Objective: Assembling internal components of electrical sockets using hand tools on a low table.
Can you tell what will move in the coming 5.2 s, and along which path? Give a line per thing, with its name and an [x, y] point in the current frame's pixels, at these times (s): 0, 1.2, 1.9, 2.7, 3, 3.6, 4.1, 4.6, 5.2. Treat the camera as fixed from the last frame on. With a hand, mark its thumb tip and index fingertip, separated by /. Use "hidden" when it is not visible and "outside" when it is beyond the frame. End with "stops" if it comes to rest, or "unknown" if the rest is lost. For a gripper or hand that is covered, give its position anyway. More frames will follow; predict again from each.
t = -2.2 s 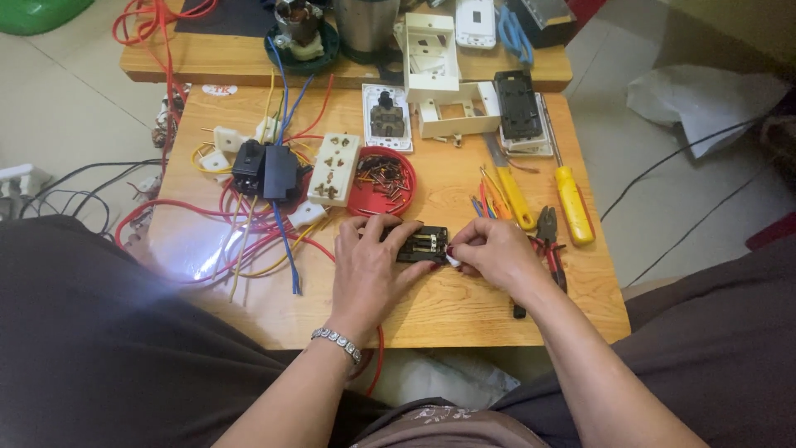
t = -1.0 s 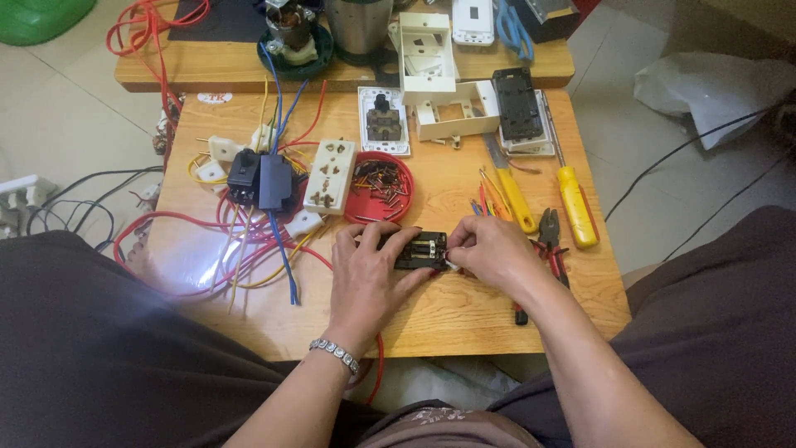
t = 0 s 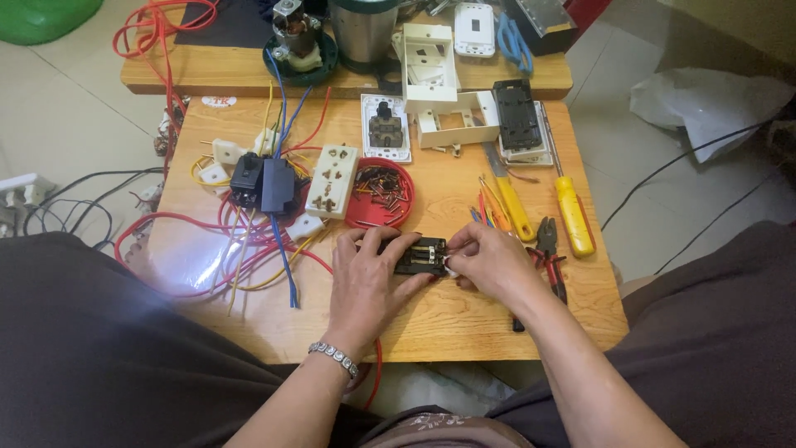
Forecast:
small white wipe: [450, 265] [463, 240] [452, 230] [446, 236] [443, 244] [449, 236] [442, 255] [446, 248] [450, 231]
left hand: [431, 277]/[419, 237] [436, 300]/[402, 227] [432, 286]/[403, 232] [434, 284]/[402, 231] [432, 284]/[402, 231] [430, 297]/[406, 230] [425, 300]/[407, 230] [423, 293]/[406, 230] [424, 293]/[407, 229]
right hand: [452, 270]/[448, 255] [462, 255]/[463, 233] [457, 236]/[457, 224] [453, 239]/[454, 231] [447, 246]/[447, 239] [455, 241]/[455, 228] [448, 261]/[449, 247] [449, 251]/[449, 243] [456, 247]/[454, 228]

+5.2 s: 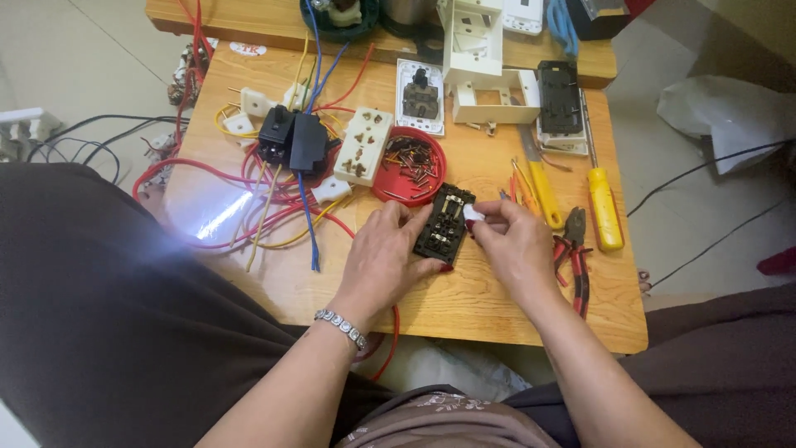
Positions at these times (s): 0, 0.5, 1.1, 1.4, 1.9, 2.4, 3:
black socket base with brass contacts: [445, 224] [445, 223] [445, 222] [443, 222] [469, 213] stops
small white wipe: [473, 214] [467, 221] [466, 235] [455, 258] [501, 231] [500, 238] [479, 252]
left hand: [443, 272]/[431, 206] [444, 273]/[433, 206] [448, 272]/[431, 205] [447, 270]/[427, 208] [463, 269]/[477, 211] [466, 265]/[486, 222] [462, 263]/[482, 226]
right hand: [478, 231]/[477, 211] [472, 223]/[469, 218] [475, 238]/[472, 230] [459, 264]/[459, 256] [510, 239]/[507, 228] [507, 245]/[510, 239] [483, 257]/[485, 252]

